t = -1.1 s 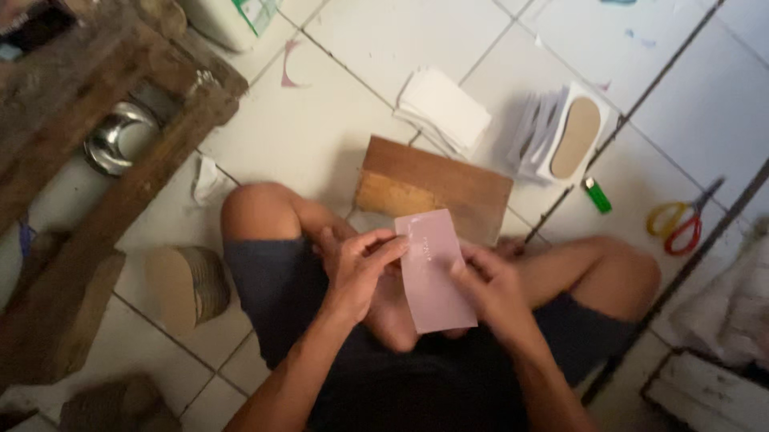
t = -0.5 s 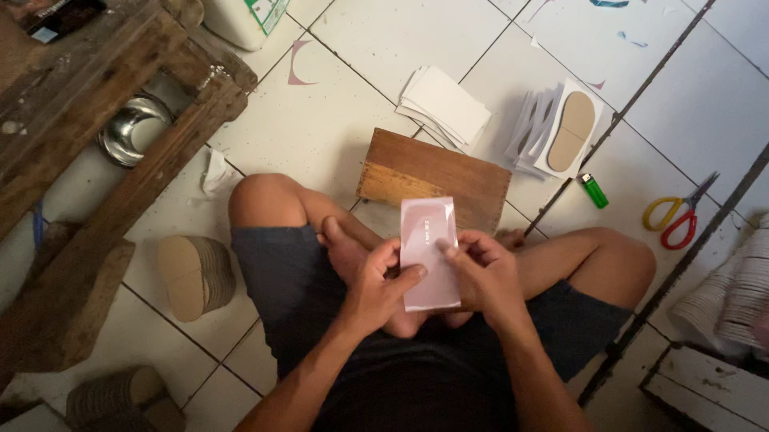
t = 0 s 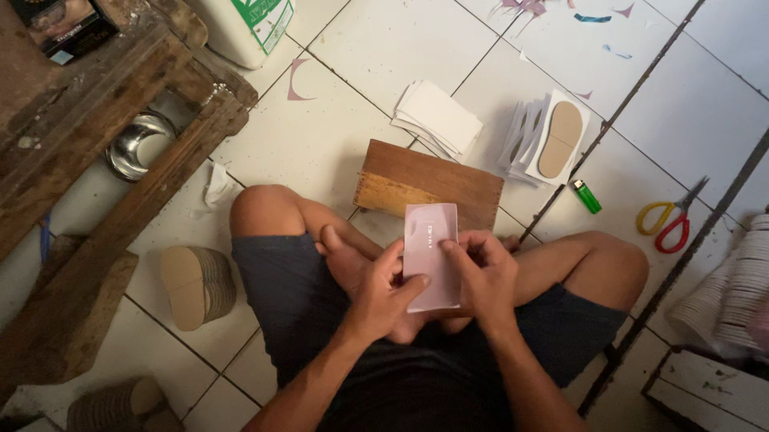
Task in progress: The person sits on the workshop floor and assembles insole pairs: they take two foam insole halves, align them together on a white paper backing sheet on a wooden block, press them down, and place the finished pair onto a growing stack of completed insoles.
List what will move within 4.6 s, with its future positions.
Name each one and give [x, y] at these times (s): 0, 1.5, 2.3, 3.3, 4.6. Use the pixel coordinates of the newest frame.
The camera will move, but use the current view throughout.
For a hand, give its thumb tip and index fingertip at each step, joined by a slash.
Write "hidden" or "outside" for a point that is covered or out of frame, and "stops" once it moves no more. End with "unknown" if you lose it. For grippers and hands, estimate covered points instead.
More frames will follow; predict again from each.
pink-and-white backing sheet with tan insole: [433, 257] [431, 305] [437, 204] [452, 205] [431, 244]
left hand: [427, 278]/[422, 242] [425, 297]/[423, 242] [408, 241]/[414, 201] [383, 251]/[411, 220] [412, 252]/[417, 249]
right hand: [450, 247]/[455, 246] [451, 285]/[457, 279] [466, 198]/[469, 183] [413, 213]/[421, 167] [464, 256]/[458, 257]

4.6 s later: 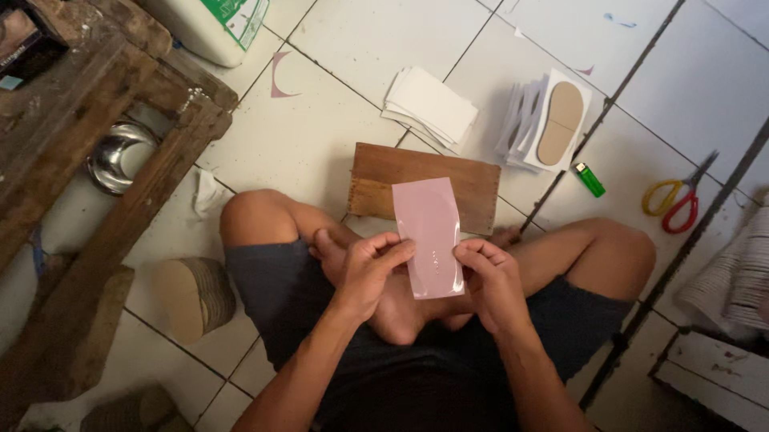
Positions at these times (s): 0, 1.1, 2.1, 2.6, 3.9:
pink-and-white backing sheet with tan insole: [429, 238] [434, 271] [432, 246] [575, 159] [559, 112]
left hand: [409, 248]/[415, 245] [420, 263]/[431, 251] [417, 272]/[423, 256] [417, 275]/[422, 254] [223, 252]/[235, 237]
right hand: [463, 249]/[457, 250] [479, 257]/[478, 241] [463, 271]/[464, 268] [586, 199]/[588, 193] [445, 106]/[454, 84]

